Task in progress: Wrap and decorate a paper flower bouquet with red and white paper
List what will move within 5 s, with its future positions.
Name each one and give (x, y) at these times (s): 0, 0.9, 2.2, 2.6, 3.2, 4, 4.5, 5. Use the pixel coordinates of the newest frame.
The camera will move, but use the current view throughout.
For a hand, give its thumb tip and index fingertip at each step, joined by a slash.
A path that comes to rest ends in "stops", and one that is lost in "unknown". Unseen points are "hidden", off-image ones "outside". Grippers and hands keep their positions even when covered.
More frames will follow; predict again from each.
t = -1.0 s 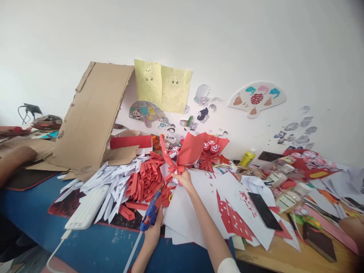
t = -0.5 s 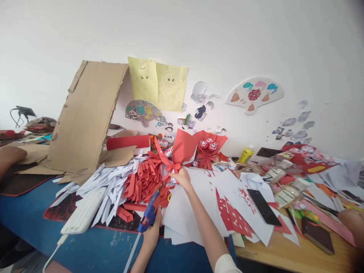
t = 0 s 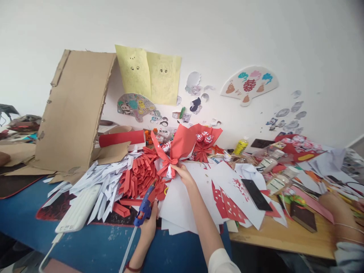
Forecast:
right hand: (170, 163)/(169, 163) (170, 165)/(171, 165) (174, 164)/(178, 161) (177, 162)/(177, 161) (184, 171)/(188, 164) (241, 228)/(242, 220) (236, 214)/(235, 205) (226, 206)/(224, 199)

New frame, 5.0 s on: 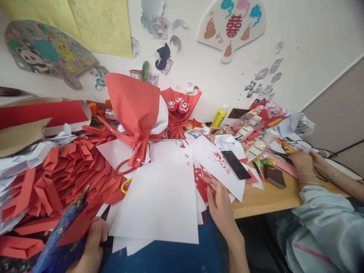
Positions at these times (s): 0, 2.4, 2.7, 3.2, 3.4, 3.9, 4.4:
blue hot glue gun: (60, 239) hidden (92, 238) (68, 223) (71, 224) (72, 226) (83, 265)
small white paper star: hidden (166, 187) (147, 193) (118, 213) (117, 217) (117, 220) (155, 198)
right hand: (208, 189)/(205, 180) (166, 189)/(167, 190) (148, 195)/(147, 197) (116, 216)/(122, 216) (117, 217)/(122, 218) (121, 221)/(121, 222) (169, 210)/(147, 212)

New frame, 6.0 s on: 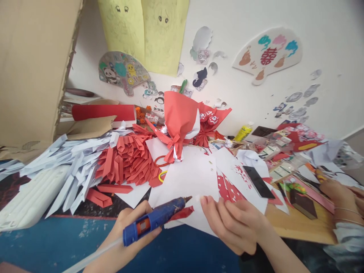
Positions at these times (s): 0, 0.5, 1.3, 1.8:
blue hot glue gun: (154, 220) (159, 196) (156, 198) (154, 199)
small white paper star: (198, 197) (198, 127) (171, 97) (173, 98)
left hand: (155, 224)/(148, 227) (163, 204)/(162, 200) unknown
right hand: (207, 204)/(201, 208) (200, 129)/(200, 130) (171, 98)/(175, 100) (174, 91)/(180, 94)

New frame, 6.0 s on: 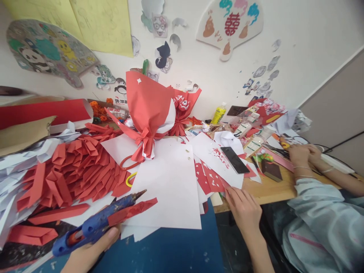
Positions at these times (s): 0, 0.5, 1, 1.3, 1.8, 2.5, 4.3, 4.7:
blue hot glue gun: hidden hidden hidden (94, 230) (116, 221) (115, 224) (104, 225) (102, 226)
small white paper star: hidden (217, 187) (147, 203) (141, 207) (142, 207) (144, 211) (162, 101) (167, 98)
right hand: (228, 192)/(226, 188) (219, 189)/(219, 189) (164, 204)/(152, 205) (152, 224)/(151, 213) (155, 209)/(152, 214) (154, 207)/(152, 216) (163, 102)/(168, 106) unknown

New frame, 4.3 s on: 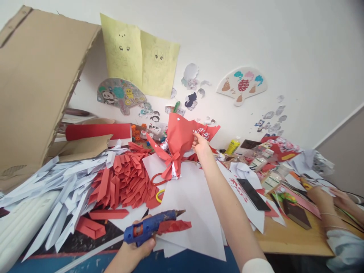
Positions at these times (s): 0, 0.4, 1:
red and white paper bouquet: (179, 140) (182, 141) (187, 142)
small white paper star: (193, 133) (197, 131) (203, 130)
left hand: (157, 237)/(152, 247) (157, 237)/(157, 239) (156, 238)/(150, 249)

